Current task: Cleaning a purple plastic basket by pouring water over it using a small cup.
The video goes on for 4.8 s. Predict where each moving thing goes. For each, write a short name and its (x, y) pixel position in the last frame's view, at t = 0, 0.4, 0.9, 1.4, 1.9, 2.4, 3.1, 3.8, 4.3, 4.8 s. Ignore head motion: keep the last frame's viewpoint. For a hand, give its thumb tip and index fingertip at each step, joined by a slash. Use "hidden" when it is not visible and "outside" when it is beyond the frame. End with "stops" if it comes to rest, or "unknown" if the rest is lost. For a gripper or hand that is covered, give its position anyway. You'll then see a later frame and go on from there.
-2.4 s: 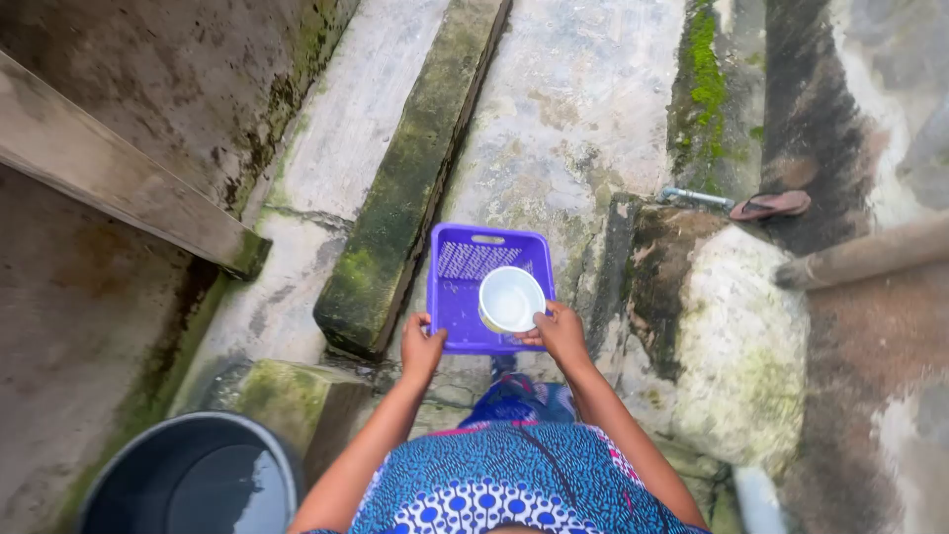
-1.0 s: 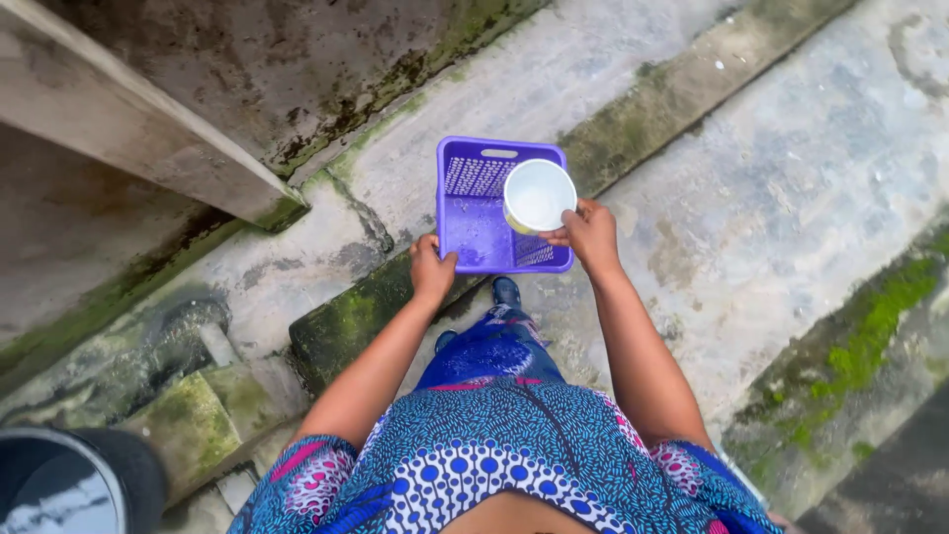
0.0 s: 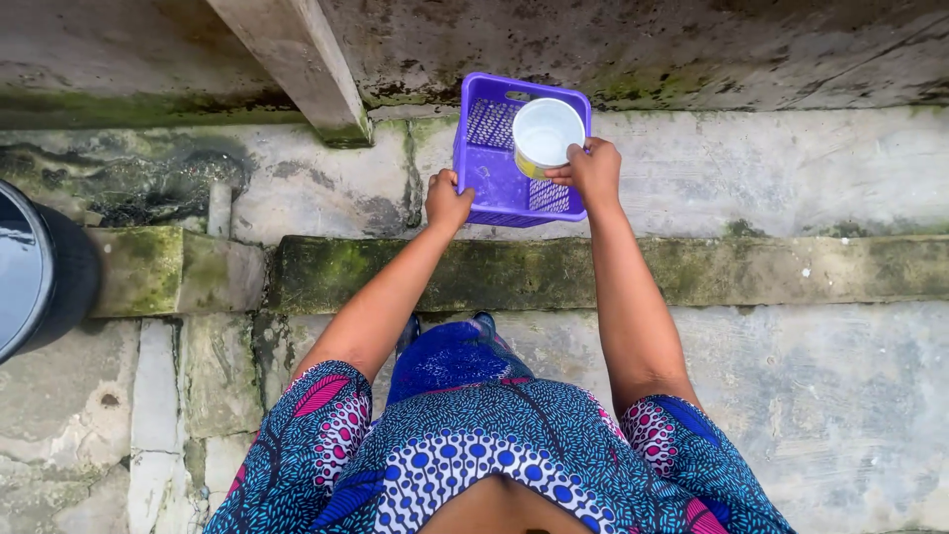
purple plastic basket: (516, 153) (509, 162) (497, 191) (477, 226) (489, 264) (478, 269) (477, 284) (477, 284) (477, 284) (488, 285)
small white cup with yellow label: (547, 136) (539, 153) (514, 183) (518, 210) (529, 244) (532, 244) (513, 252) (525, 261) stops
left hand: (472, 188)/(457, 181) (455, 186)/(445, 188) (446, 202)/(434, 205) (454, 233)/(436, 238) (459, 268)/(445, 264) (442, 294)/(435, 290) (424, 360)/(415, 371) (506, 466)/(504, 464) (462, 500)/(468, 512) (446, 309)/(435, 289)
right hand: (574, 145)/(568, 142) (562, 166)/(555, 160) (538, 196)/(537, 192) (535, 237)/(532, 222) (544, 269)/(544, 253) (546, 270)/(547, 250) (527, 275)/(526, 259) (541, 284)/(537, 268) stops

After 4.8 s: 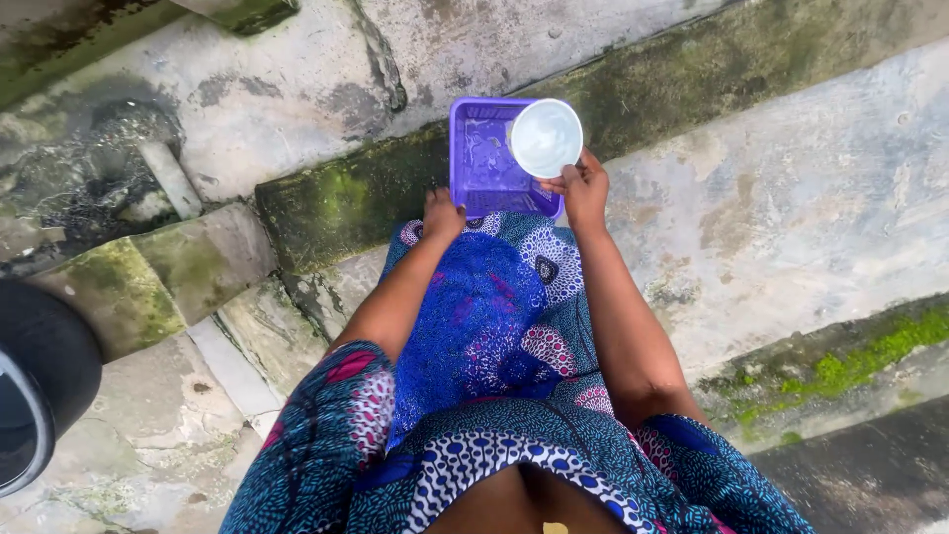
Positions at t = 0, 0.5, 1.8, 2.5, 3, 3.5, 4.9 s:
purple plastic basket: (504, 157) (509, 143) (472, 29) (313, 7) (314, 8) (402, 82) (373, 64)
small white cup with yellow label: (546, 139) (540, 125) (484, 42) outside outside (472, 17) (427, 0)
left hand: (465, 203)/(447, 183) (473, 173)/(463, 155) (431, 93)/(414, 86) outside (314, 14)/outside (406, 139)/(393, 107) (321, 100)/(334, 93)
right hand: (568, 165)/(561, 143) (563, 155)/(561, 128) (518, 51)/(512, 41) (498, 8)/outside (506, 15)/outside (502, 37)/(498, 26) (452, 37)/(445, 13)

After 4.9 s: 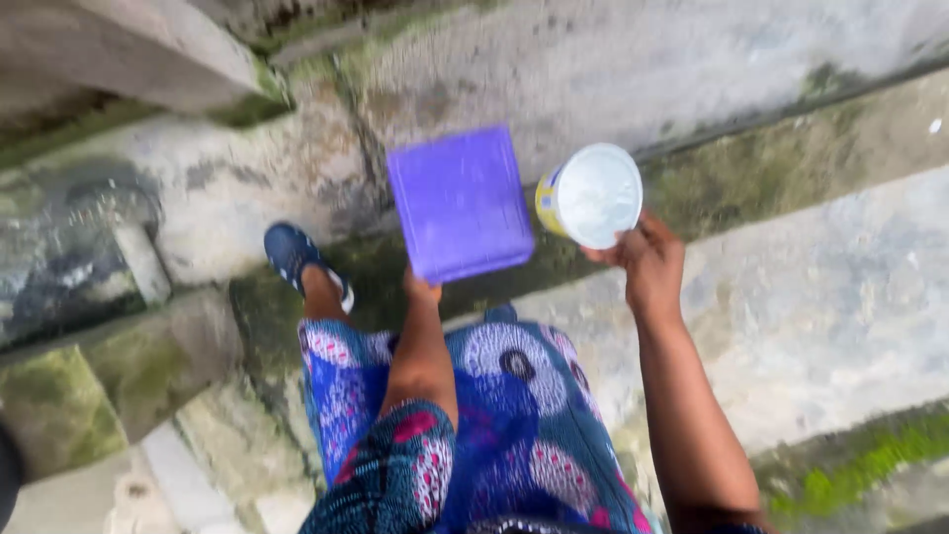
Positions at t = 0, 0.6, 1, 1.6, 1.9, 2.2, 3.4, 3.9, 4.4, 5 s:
purple plastic basket: (460, 203) (431, 221) (447, 241) (448, 224) (444, 231) (443, 225) (444, 156) (500, 178) (492, 267) (478, 251)
small white cup with yellow label: (593, 196) (565, 200) (559, 205) (546, 204) (544, 201) (544, 200) (630, 231) (685, 296) (690, 317) (621, 304)
left hand: (410, 240)/(420, 230) (390, 266)/(414, 265) (397, 255)/(414, 243) (392, 254)/(418, 258) (399, 261)/(424, 274) (404, 266)/(426, 280) (471, 190)/(446, 171) (488, 276)/(491, 265) (457, 277)/(455, 269) (457, 291)/(431, 286)
right hand: (624, 233)/(608, 207) (602, 230)/(586, 207) (598, 235)/(582, 213) (586, 233)/(571, 207) (583, 231)/(569, 203) (584, 230)/(569, 202) (673, 269)/(655, 233) (725, 336)/(705, 306) (732, 361)/(715, 325) (664, 343)/(643, 306)

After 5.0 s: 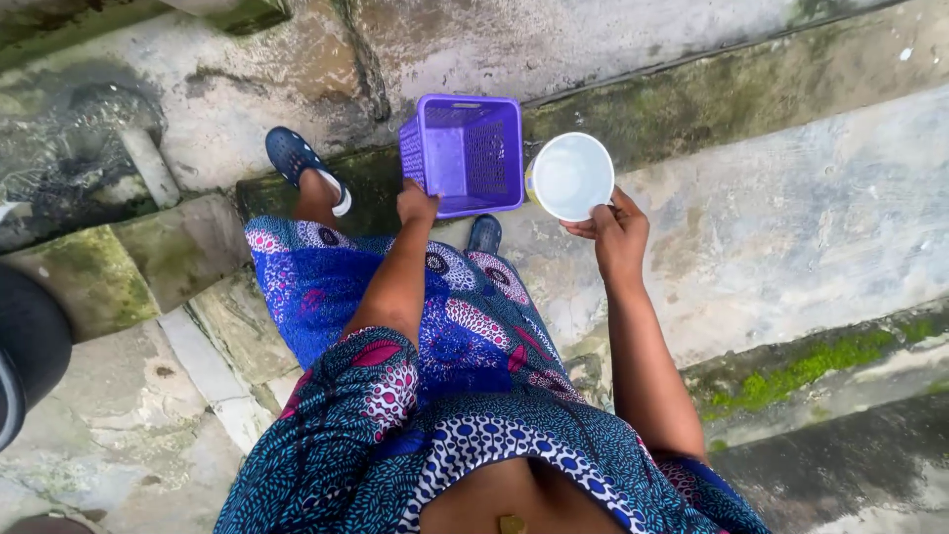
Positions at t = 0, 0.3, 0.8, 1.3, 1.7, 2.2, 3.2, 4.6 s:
purple plastic basket: (463, 156) (457, 155) (454, 170) (470, 123) (457, 79) (460, 77) (445, 110) (429, 113)
small white cup with yellow label: (571, 178) (552, 178) (552, 187) (534, 189) (501, 131) (508, 96) (500, 108) (506, 99)
left hand: (443, 191)/(421, 186) (440, 197)/(424, 180) (451, 191)/(437, 178) (430, 180)/(429, 163) (436, 157)/(429, 138) (435, 157)/(428, 139) (434, 180)/(421, 167) (444, 186)/(428, 171)
right hand: (600, 208)/(589, 181) (581, 207)/(577, 176) (580, 216)/(576, 187) (567, 209)/(562, 183) (539, 145)/(536, 122) (549, 111)/(553, 81) (543, 118)/(536, 104) (546, 106)/(544, 93)

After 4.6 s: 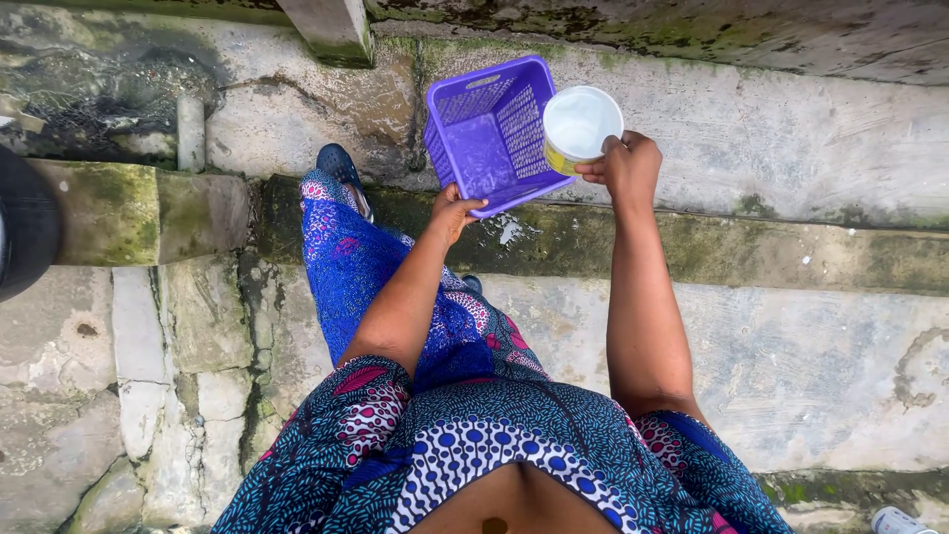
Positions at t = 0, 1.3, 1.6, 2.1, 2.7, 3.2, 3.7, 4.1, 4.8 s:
purple plastic basket: (497, 138) (490, 115) (492, 109) (496, 116) (519, 126) (516, 136) (498, 142) (492, 138) (492, 124)
small white cup with yellow label: (581, 128) (605, 175) (608, 182) (610, 187) (576, 159) (619, 141) stops
left hand: (488, 200)/(477, 185) (482, 184)/(461, 182) (480, 183)/(465, 180) (478, 165)/(467, 162) (478, 182)/(476, 165) (481, 182)/(478, 167) (486, 158)/(482, 153) (480, 138)/(476, 130) (478, 122)/(476, 119)
right hand: (613, 138)/(608, 134) (634, 191)/(628, 183) (638, 199)/(642, 190) (638, 202)/(638, 191) (610, 172)/(610, 160) (645, 148)/(644, 151) (649, 140)/(650, 135) (645, 137)/(639, 147) (650, 131)/(646, 144)

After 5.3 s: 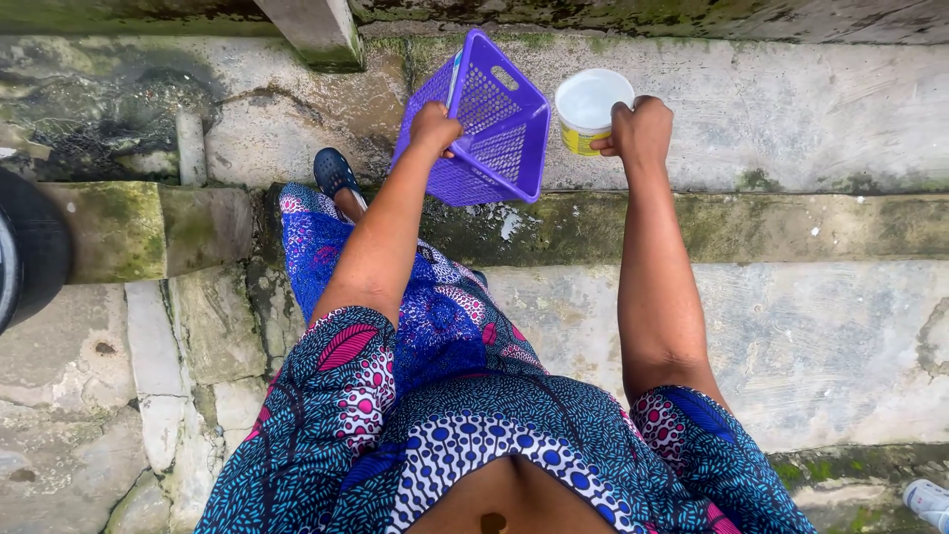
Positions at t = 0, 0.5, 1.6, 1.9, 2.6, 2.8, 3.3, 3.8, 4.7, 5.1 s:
purple plastic basket: (473, 123) (524, 156) (542, 155) (544, 157) (543, 156) (540, 154) (537, 157) (539, 159) (541, 95) (524, 104)
small white cup with yellow label: (593, 108) (576, 94) (571, 86) (579, 82) (574, 81) (576, 80) (587, 78) (563, 76) (609, 127) (612, 156)
left hand: (459, 130)/(452, 123) (485, 170)/(481, 166) (497, 173)/(497, 172) (498, 174)/(494, 174) (497, 174)/(495, 173) (495, 173)/(492, 172) (491, 177)/(490, 176) (497, 175)/(494, 175) (485, 171)/(482, 144) (480, 172)/(478, 151)
right hand: (621, 106)/(618, 116) (606, 87)/(604, 102) (598, 73)/(599, 90) (605, 70)/(606, 91) (596, 62)/(605, 82) (602, 63)/(610, 81) (613, 58)/(622, 74) (588, 58)/(598, 64) (644, 146)/(648, 144) (636, 180)/(636, 182)

